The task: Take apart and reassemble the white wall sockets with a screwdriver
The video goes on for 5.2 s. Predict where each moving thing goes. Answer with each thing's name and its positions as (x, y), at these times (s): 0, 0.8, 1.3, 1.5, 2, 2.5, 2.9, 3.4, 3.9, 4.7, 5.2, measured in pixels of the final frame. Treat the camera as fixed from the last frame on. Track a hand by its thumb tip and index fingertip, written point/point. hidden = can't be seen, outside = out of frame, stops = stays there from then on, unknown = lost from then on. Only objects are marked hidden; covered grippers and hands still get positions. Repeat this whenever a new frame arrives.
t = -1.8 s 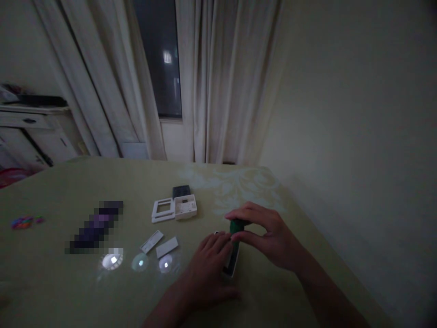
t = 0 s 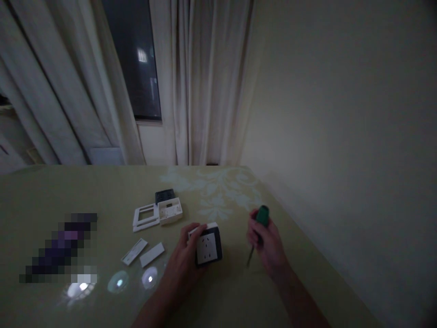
green-handled screwdriver: (259, 223) (247, 243) (230, 244) (231, 241) (231, 228) stops
white wall socket with back box: (208, 246) (221, 254) (219, 270) (213, 266) (213, 265) (211, 271) (211, 271) (218, 264) (213, 272) stops
white faceplate frame: (146, 215) (146, 215) (146, 215) (146, 215) (146, 215) (147, 217) (180, 217) (213, 260) (214, 268) stops
left hand: (203, 260)/(207, 228) (214, 258)/(216, 242) (215, 297)/(218, 249) (205, 286)/(215, 247) (204, 270)/(208, 241) (142, 227)/(147, 224) (174, 235)/(184, 230) (211, 280)/(217, 278) (204, 296)/(209, 252) (203, 297)/(211, 256) (204, 298)/(210, 258)
right hand: (252, 219)/(252, 217) (228, 246)/(227, 245) (218, 246)/(219, 243) (222, 244)/(222, 237) (235, 234)/(229, 221) (232, 234)/(231, 222) (230, 229)/(228, 218) (221, 289)/(215, 240) (223, 294)/(215, 245) (225, 293)/(216, 248) (226, 300)/(215, 248)

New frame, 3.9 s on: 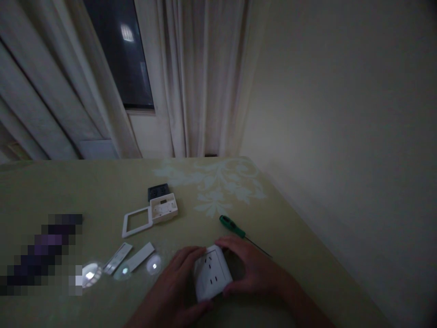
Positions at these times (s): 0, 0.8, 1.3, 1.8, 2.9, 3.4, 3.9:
green-handled screwdriver: (233, 227) (233, 227) (233, 227) (233, 227) (234, 228) (266, 206) (280, 203)
white wall socket with back box: (212, 272) (214, 275) (215, 275) (214, 274) (205, 267) (236, 230) (250, 212)
white faceplate frame: (212, 272) (214, 274) (214, 274) (213, 273) (205, 268) (237, 229) (250, 209)
left hand: (202, 298)/(207, 251) (201, 299)/(210, 256) (202, 300)/(208, 258) (201, 301)/(204, 253) (191, 287)/(183, 243) (234, 244)/(224, 219) (216, 214)/(210, 198)
right hand: (223, 298)/(214, 244) (225, 297)/(215, 247) (227, 304)/(214, 247) (226, 302)/(215, 249) (235, 233)/(232, 227) (263, 209)/(260, 205) (279, 205)/(274, 205)

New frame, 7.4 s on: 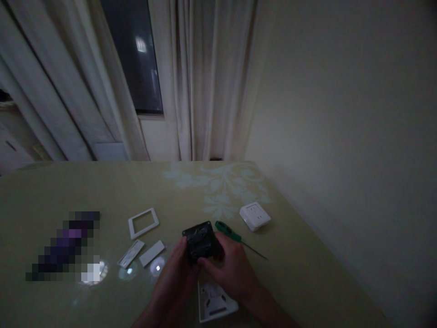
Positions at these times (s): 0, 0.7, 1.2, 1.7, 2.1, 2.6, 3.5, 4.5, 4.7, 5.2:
black switch module: (202, 242) (197, 246) (197, 253) (196, 253) (191, 254) (193, 260) (198, 273) (197, 273) (195, 258) (207, 268)
small metal screw: hidden hidden hidden hidden hidden hidden hidden (208, 250) (213, 239) (213, 241)
left hand: (191, 236)/(196, 231) (189, 238)/(190, 234) (191, 241)/(191, 234) (189, 241)/(189, 233) (184, 239)/(183, 237) unknown
right hand: (200, 262)/(204, 243) (198, 264)/(201, 252) (198, 269)/(197, 263) (199, 270)/(193, 256) (195, 281)/(196, 251) (206, 250)/(201, 242) (202, 259)/(197, 252) (210, 251)/(208, 252) (218, 244)/(213, 242) (215, 256)/(206, 243)

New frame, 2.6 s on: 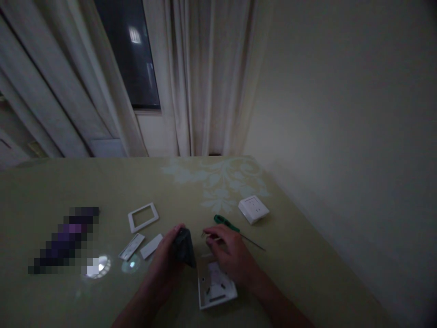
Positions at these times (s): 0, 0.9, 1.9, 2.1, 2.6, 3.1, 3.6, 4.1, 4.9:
open white back box: (216, 283) (216, 283) (216, 283) (216, 283) (216, 283) (220, 288) (232, 279) (232, 278) (217, 281)
black switch module: (193, 253) (197, 265) (196, 265) (195, 251) (206, 261) (220, 273) (216, 278) stops
small metal screw: hidden hidden (207, 243) (212, 232) (212, 235) stops
right hand: (205, 244)/(200, 235) (201, 252)/(196, 246) (210, 244)/(207, 245) (217, 237)/(212, 236) (213, 248)/(205, 236) (220, 253)/(215, 247) (223, 318)/(207, 254) (224, 309)/(209, 252) (223, 308)/(209, 253)

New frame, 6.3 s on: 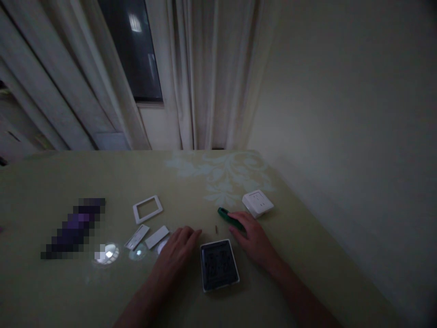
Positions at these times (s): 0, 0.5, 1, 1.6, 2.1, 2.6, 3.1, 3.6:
green-handled screwdriver: (231, 220) (231, 221) (232, 221) (268, 217) (217, 232) (215, 232) (217, 232) (207, 245)
open white back box: (219, 267) (219, 267) (219, 267) (222, 265) (214, 272) stops
left hand: (188, 244)/(203, 236) (202, 257)/(209, 259) (201, 266)/(213, 268) (202, 273)/(209, 257) (209, 288)/(216, 247) stops
right hand: (232, 226)/(226, 215) (231, 229)/(226, 217) (233, 228)/(227, 215) (265, 220)/(257, 197) (221, 236)/(203, 219) (220, 236)/(204, 220) (221, 238)/(205, 221) (224, 235)/(197, 232)

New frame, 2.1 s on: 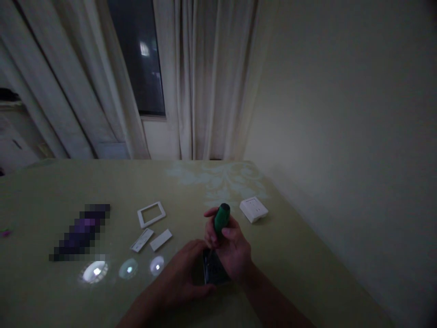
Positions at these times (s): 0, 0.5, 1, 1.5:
green-handled screwdriver: (221, 221) (220, 223) (221, 223) (214, 232)
right hand: (223, 230)/(207, 217) (221, 231)/(207, 218) (222, 232)/(208, 219) (225, 228)/(202, 227)

